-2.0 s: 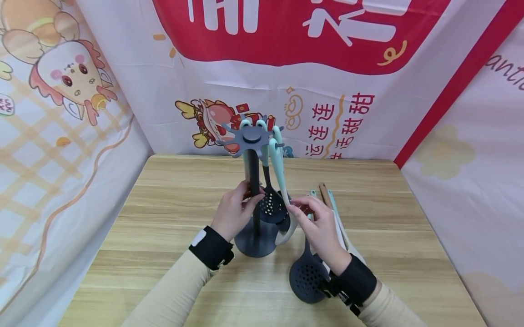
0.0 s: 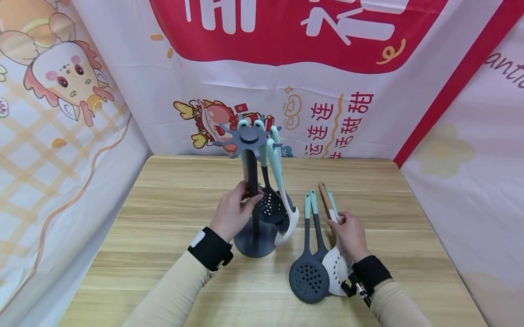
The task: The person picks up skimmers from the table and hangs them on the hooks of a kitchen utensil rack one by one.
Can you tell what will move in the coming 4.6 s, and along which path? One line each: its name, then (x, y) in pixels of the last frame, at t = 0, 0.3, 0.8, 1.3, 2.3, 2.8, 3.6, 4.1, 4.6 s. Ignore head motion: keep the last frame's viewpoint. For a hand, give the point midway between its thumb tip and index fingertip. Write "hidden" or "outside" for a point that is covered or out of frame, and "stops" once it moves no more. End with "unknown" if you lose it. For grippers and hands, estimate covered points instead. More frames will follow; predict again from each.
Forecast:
white skimmer with wooden handle: (336, 231) (336, 231) (336, 231) (338, 231) (347, 229) (351, 225) (348, 214) (346, 206) (343, 195)
right hand: (330, 216) (330, 220) (328, 226) (330, 226) (339, 221) (344, 217) (341, 208) (338, 202) (334, 197)

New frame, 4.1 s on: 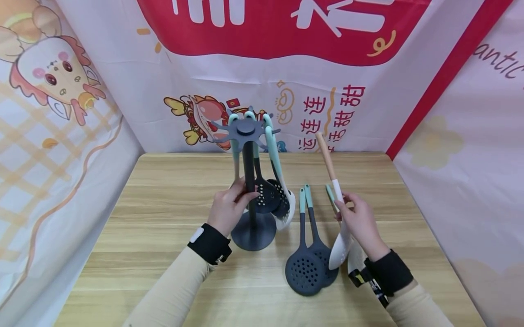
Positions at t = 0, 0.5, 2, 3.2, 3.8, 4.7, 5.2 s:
white skimmer with wooden handle: (339, 200) (335, 189) (309, 198) (312, 199) (311, 199) (304, 197) (297, 196)
left hand: (253, 188) (253, 186) (254, 175) stops
right hand: (332, 195) (328, 191) (303, 208) (305, 206) (305, 205) (297, 204) (290, 203)

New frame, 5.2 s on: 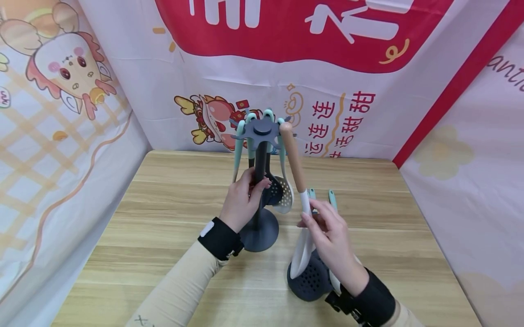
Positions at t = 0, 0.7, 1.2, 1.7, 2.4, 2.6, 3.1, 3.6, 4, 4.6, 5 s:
white skimmer with wooden handle: (305, 200) (293, 195) (288, 192) (288, 191) stops
right hand: (298, 207) (285, 204) (280, 202) (280, 199) (280, 197) (280, 197) (283, 198) (288, 203) (296, 208) (303, 214) (309, 217)

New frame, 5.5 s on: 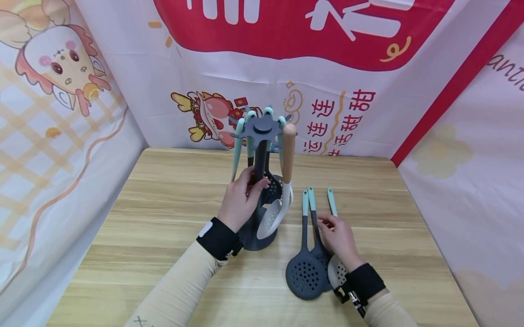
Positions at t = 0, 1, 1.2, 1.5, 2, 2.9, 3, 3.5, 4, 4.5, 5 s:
right hand: (314, 218) (331, 221) (334, 222) (336, 224) (337, 227) (332, 229) (332, 229) (330, 229) (331, 228) stops

